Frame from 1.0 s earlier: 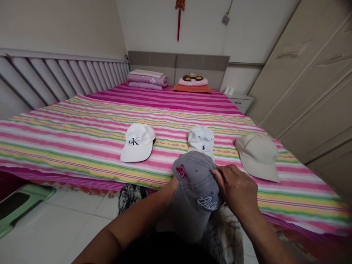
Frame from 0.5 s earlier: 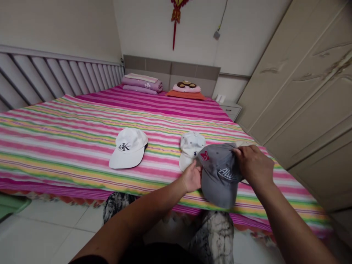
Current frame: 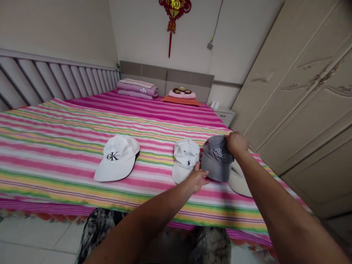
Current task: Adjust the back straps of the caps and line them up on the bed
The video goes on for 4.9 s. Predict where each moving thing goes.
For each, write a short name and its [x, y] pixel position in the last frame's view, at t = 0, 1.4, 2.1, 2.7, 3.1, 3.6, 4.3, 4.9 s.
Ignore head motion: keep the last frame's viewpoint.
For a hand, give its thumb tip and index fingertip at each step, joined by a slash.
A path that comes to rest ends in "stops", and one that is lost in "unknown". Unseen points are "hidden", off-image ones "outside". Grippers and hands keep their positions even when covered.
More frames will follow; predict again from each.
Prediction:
gray cap with white lettering: [218, 157] [213, 161] [214, 167] stops
white CK cap: [118, 157] [118, 157] [118, 157] [118, 157] [118, 158] [120, 152] [160, 210] [159, 225]
left hand: [210, 172]/[200, 161] [209, 180]/[205, 172] [198, 198]/[197, 187] [130, 183]/[128, 177] [97, 177]/[93, 176] [103, 166]/[100, 165] [125, 201]/[138, 194] [127, 198]/[137, 191]
right hand: [224, 136]/[230, 138] [223, 179]/[223, 184] [223, 185]/[224, 193] [185, 185]/[188, 194] [162, 213]/[168, 222] [158, 216]/[164, 226] [179, 192]/[171, 183] [183, 201]/[172, 188]

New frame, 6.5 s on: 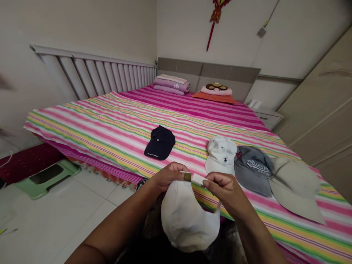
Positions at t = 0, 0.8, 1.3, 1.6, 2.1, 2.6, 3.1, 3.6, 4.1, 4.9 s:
left hand: [187, 175]/[188, 178] [188, 177]/[189, 179] [189, 178]/[189, 181] [188, 179]/[187, 182] [189, 180]/[187, 182] [189, 183]/[190, 176] [192, 183]/[191, 177] [192, 183]/[193, 177] [193, 184]/[191, 177] [187, 181]/[186, 175]
right hand: [202, 181]/[206, 190] [200, 180]/[199, 185] [199, 181]/[199, 187] [197, 183]/[198, 190] [196, 181]/[197, 187] [198, 179]/[199, 184] [198, 181]/[199, 186] [197, 180]/[200, 188] [197, 181]/[200, 187] [194, 183]/[197, 190]

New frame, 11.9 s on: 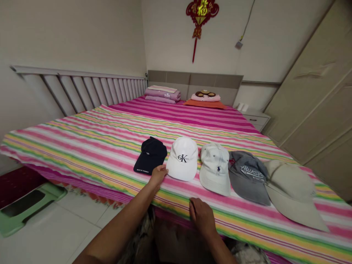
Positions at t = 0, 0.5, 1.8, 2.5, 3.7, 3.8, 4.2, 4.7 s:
dark navy cap: [151, 155] [150, 156] [198, 220] [204, 229] [202, 246] [201, 247] [198, 253] [194, 254]
left hand: [169, 170]/[167, 165] [142, 170]/[140, 169] [165, 181]/[182, 186] [170, 189]/[176, 187] [189, 201]/[188, 198] [190, 203]/[189, 199] [194, 205]/[191, 204] [201, 215]/[196, 208]
right hand: [193, 203]/[190, 200] [192, 204]/[189, 201] [226, 208]/[217, 205] [239, 222]/[235, 213] [242, 231]/[238, 233] [239, 231]/[235, 227] [233, 223]/[227, 219] [197, 215]/[201, 219]

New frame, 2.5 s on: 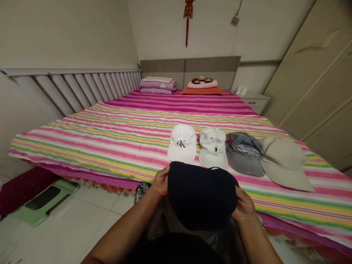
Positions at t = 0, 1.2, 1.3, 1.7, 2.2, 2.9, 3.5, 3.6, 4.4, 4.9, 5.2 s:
dark navy cap: [202, 195] [199, 205] [197, 205] [195, 209] [192, 210] [194, 208] [192, 207] [192, 207] [192, 209] stops
left hand: [171, 168]/[176, 167] [187, 175]/[186, 174] [188, 176]/[188, 174] [192, 177]/[190, 177] [198, 184]/[194, 180] [189, 173]/[190, 173] [188, 172]/[189, 173] [188, 173]/[190, 173] [192, 178]/[192, 176] [194, 180]/[193, 177] [194, 181]/[193, 177]
right hand: [231, 186]/[228, 180] [233, 192]/[231, 194] [230, 191]/[228, 190] [225, 186]/[221, 185] [195, 184]/[199, 188] [203, 178]/[203, 186] [202, 182]/[206, 189] [202, 181]/[206, 189] [199, 179]/[202, 187] stops

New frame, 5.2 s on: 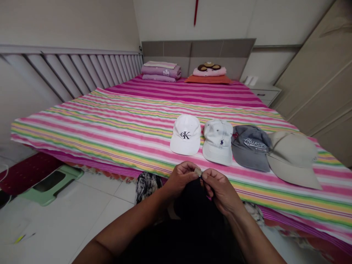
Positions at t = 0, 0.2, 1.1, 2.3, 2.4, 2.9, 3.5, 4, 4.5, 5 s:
left hand: [199, 174]/[197, 170] [200, 175]/[198, 171] [196, 169]/[201, 177] [199, 175]/[195, 178] [199, 179]/[195, 182] [194, 174]/[191, 176] [196, 179]/[193, 180] [194, 178]/[189, 180] [194, 178]/[186, 177] [192, 178]/[188, 174]
right hand: [202, 172]/[205, 180] [202, 172]/[205, 180] [201, 178]/[205, 175] [198, 182]/[205, 183] [196, 183]/[203, 183] [201, 180]/[203, 183] [195, 184]/[196, 177] [198, 183]/[198, 183] [197, 183]/[198, 182] [208, 177]/[213, 185]

